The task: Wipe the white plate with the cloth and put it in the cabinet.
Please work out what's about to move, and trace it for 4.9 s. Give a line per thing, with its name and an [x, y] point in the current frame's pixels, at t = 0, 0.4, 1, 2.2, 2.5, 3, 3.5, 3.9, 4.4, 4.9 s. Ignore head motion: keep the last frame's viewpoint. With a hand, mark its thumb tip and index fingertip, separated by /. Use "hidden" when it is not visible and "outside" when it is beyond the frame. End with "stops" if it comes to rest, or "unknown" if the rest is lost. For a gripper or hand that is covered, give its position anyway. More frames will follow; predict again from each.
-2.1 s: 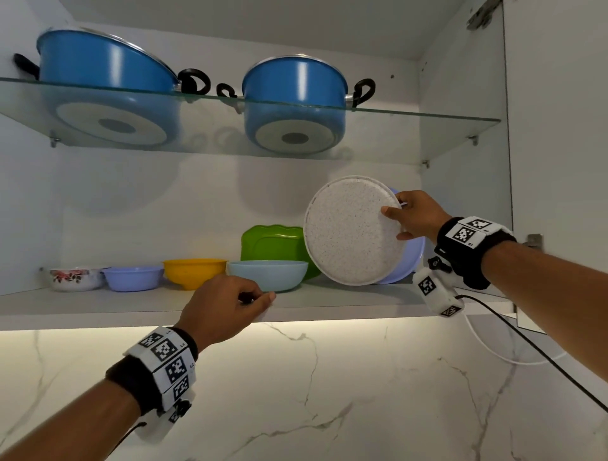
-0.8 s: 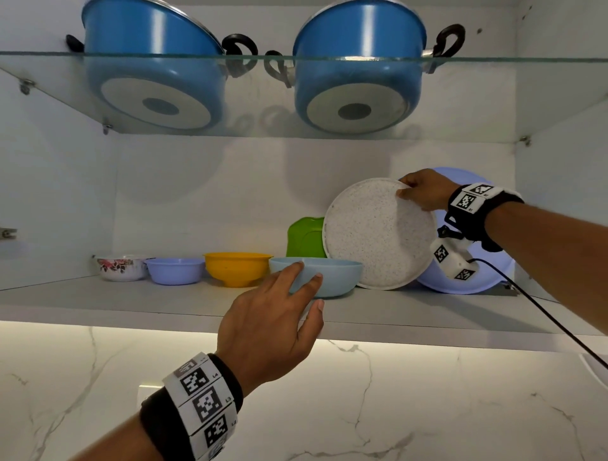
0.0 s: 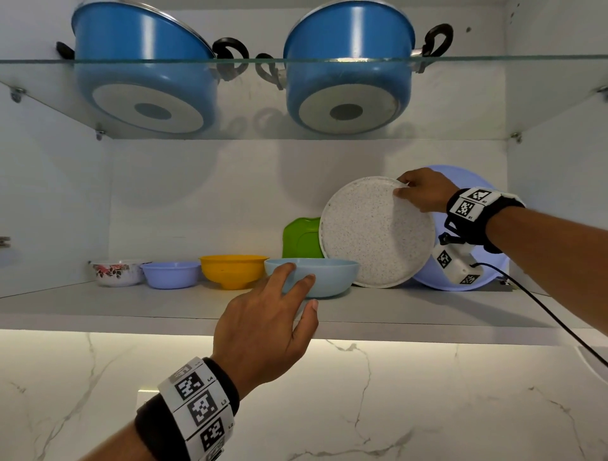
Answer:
white speckled plate: [376, 232] [373, 232] [371, 233] [356, 233] [342, 233] [336, 233] [337, 231] [337, 232] [330, 233] [331, 233]
left hand: [312, 301]/[308, 290] [312, 303]/[310, 286] [310, 303]/[308, 286] [305, 305]/[311, 284] [306, 307]/[311, 275] [307, 306]/[307, 277] [306, 305]/[306, 279] [308, 304]/[308, 277] [309, 305]/[307, 276] [310, 304]/[305, 273]
right hand: [395, 189]/[396, 187] [393, 183]/[390, 189] [387, 194]/[381, 176] [366, 179]/[356, 185] [345, 181]/[333, 183] [340, 186]/[331, 175] [346, 184]/[342, 179] [344, 183]/[340, 189] [336, 186]/[332, 184] [338, 188]/[336, 178]

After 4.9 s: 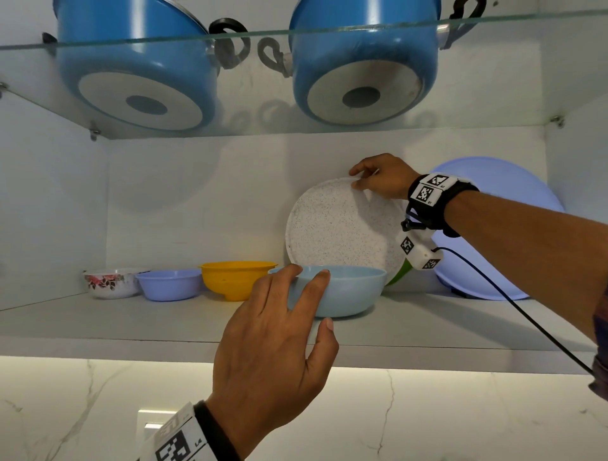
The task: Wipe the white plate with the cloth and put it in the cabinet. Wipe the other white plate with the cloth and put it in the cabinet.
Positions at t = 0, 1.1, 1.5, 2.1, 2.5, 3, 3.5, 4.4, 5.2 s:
left hand: [327, 323]/[319, 284] [327, 324]/[320, 284] [326, 322]/[318, 275] outside outside unknown
right hand: [353, 185]/[350, 175] [361, 190]/[358, 181] [375, 190]/[375, 190] [411, 299]/[411, 298] outside unknown

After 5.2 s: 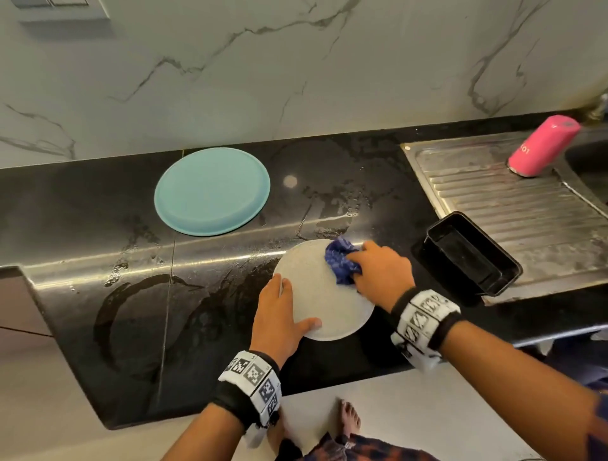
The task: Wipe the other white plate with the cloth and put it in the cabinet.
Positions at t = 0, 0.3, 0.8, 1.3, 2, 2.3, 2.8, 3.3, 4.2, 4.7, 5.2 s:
blue checked cloth: [342, 259] [295, 246] [338, 249] [285, 247] [345, 253] [298, 248] [326, 241] [342, 294] [329, 261] [338, 294] [302, 238]
left hand: [319, 311]/[282, 270] [318, 311]/[279, 271] [319, 313]/[283, 270] [319, 313]/[283, 271] [320, 326]/[296, 295] [296, 304]/[288, 272] [296, 312]/[291, 270] [294, 315]/[294, 272] [299, 316]/[295, 272] stops
right hand: [354, 269]/[349, 262] [305, 259]/[303, 250] [352, 262]/[345, 249] [297, 261]/[293, 249] [358, 269]/[349, 253] [321, 252]/[299, 246] [331, 259]/[332, 249] [345, 315]/[343, 298] [339, 276]/[333, 264] [335, 316]/[346, 294] [312, 247]/[307, 242]

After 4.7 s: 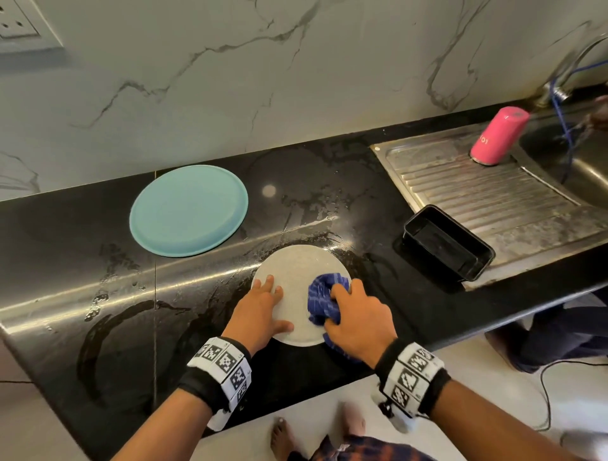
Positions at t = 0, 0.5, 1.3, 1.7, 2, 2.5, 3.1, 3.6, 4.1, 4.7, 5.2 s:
white speckled plate: [301, 295] [303, 297] [304, 296] [296, 302] [291, 307] [292, 305] [294, 308] [297, 302] stops
blue checked cloth: [326, 298] [285, 247] [341, 285] [318, 271] [289, 266] [286, 262] [307, 336] [310, 261] [310, 275] [327, 298] [321, 323]
left hand: [293, 323]/[281, 281] [293, 324]/[282, 282] [297, 324]/[282, 283] [312, 338]/[287, 314] [279, 318]/[265, 285] [280, 315]/[265, 275] [281, 320]/[272, 276] stops
right hand: [326, 321]/[334, 297] [296, 254]/[290, 250] [338, 297]/[347, 293] [328, 282]/[320, 274] [305, 260]/[283, 265] [296, 272]/[283, 261] [311, 357]/[310, 333] [318, 273]/[321, 271] [320, 286]/[316, 278] [340, 308]/[327, 297] [328, 342]/[317, 318]

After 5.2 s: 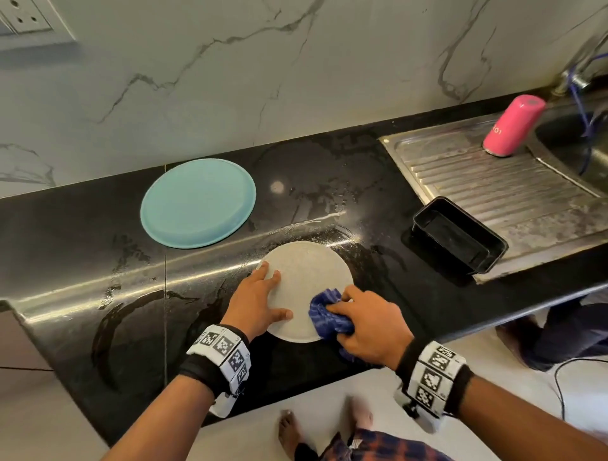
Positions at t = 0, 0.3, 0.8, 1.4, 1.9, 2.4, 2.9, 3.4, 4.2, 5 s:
blue checked cloth: [329, 314] [331, 259] [330, 259] [260, 253] [306, 240] [323, 316] [298, 301] [293, 307] [289, 280] [294, 323]
left hand: [292, 310]/[275, 266] [292, 312]/[276, 268] [292, 324]/[267, 289] [294, 320]/[271, 294] [297, 319]/[272, 298] [298, 319]/[275, 298] [270, 306]/[264, 280] [312, 316]/[285, 273] [295, 293]/[300, 263] [313, 363]/[300, 322]
right hand: [336, 332]/[325, 309] [333, 273]/[331, 260] [328, 271]/[341, 264] [274, 262]/[279, 250] [303, 251]/[315, 246] [319, 330]/[330, 316] [293, 314]/[301, 295] [325, 276]/[319, 250] [328, 304]/[316, 259] [322, 306]/[315, 261]

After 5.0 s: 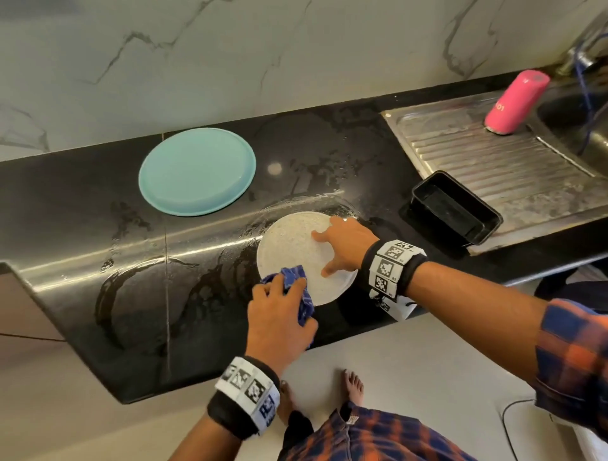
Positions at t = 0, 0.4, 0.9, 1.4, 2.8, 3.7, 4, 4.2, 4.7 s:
blue checked cloth: [294, 288] [302, 281] [283, 242] [308, 284] [297, 227] [345, 255] [331, 294] [342, 250] [275, 234]
left hand: [312, 325]/[299, 287] [317, 313]/[309, 273] [290, 255]/[287, 227] [324, 313]/[310, 275] [306, 290]/[276, 245] stops
right hand: [320, 273]/[314, 230] [321, 275]/[318, 233] [320, 275]/[318, 232] [321, 276]/[318, 233] [309, 239]/[293, 220] [349, 262]/[357, 257] [333, 305]/[337, 291] [347, 258]/[350, 252] [286, 241]/[270, 227]

